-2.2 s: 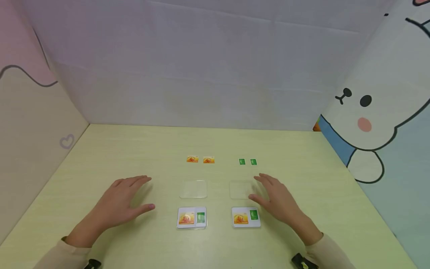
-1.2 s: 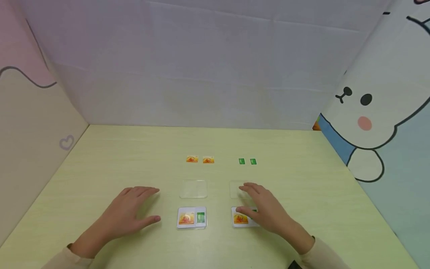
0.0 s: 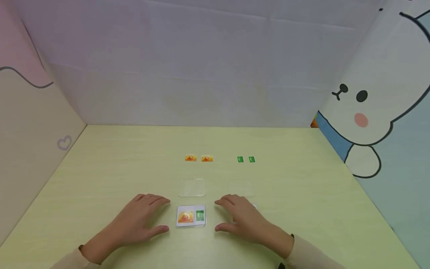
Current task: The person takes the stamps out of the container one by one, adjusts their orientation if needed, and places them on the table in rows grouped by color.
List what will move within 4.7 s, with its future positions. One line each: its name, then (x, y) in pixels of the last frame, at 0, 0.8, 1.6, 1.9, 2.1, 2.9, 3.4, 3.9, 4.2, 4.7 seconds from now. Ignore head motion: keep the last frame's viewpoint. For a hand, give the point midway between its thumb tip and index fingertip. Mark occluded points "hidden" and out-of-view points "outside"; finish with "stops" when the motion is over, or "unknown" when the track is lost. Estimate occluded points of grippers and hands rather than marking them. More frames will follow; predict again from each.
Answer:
right hand: (214, 216) (207, 219) (203, 216) (203, 217) (202, 217) (199, 217) (195, 219) (192, 219) (191, 220) (189, 221)

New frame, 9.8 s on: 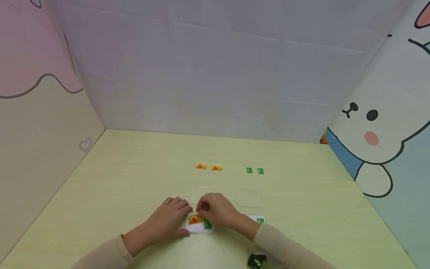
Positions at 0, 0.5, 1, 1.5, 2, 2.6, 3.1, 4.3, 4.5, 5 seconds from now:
orange and yellow stamp: (196, 218) (196, 217) (196, 215) (197, 213) (198, 209) (200, 207) (200, 205) (201, 194) (201, 192) (202, 189)
right hand: (196, 214) (198, 213) (198, 212) (199, 210) (201, 205) (202, 203) (202, 200) (203, 190) (203, 189) (205, 186)

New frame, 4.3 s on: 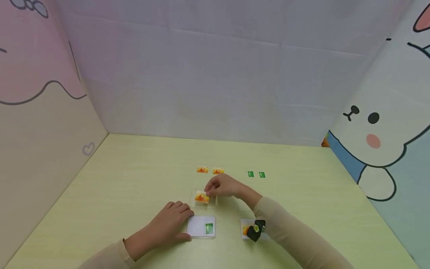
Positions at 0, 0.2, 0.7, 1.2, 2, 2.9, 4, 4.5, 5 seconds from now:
orange and yellow stamp: (202, 197) (202, 196) (204, 193) (203, 190) (201, 185) (199, 182) (197, 178) (196, 175) (195, 173)
right hand: (205, 194) (205, 193) (206, 190) (205, 186) (204, 182) (202, 179) (200, 175) (198, 172) (197, 170)

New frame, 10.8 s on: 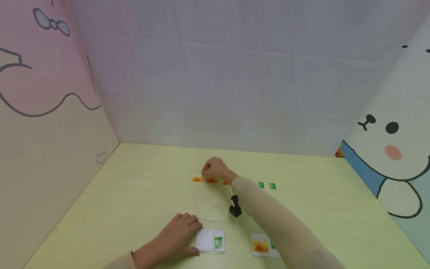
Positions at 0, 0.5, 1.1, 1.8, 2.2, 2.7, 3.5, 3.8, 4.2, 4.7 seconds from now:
right hand: (202, 175) (203, 176) (201, 182) (205, 187) (207, 190) (208, 195) (210, 200) (211, 202) (212, 206) (215, 212)

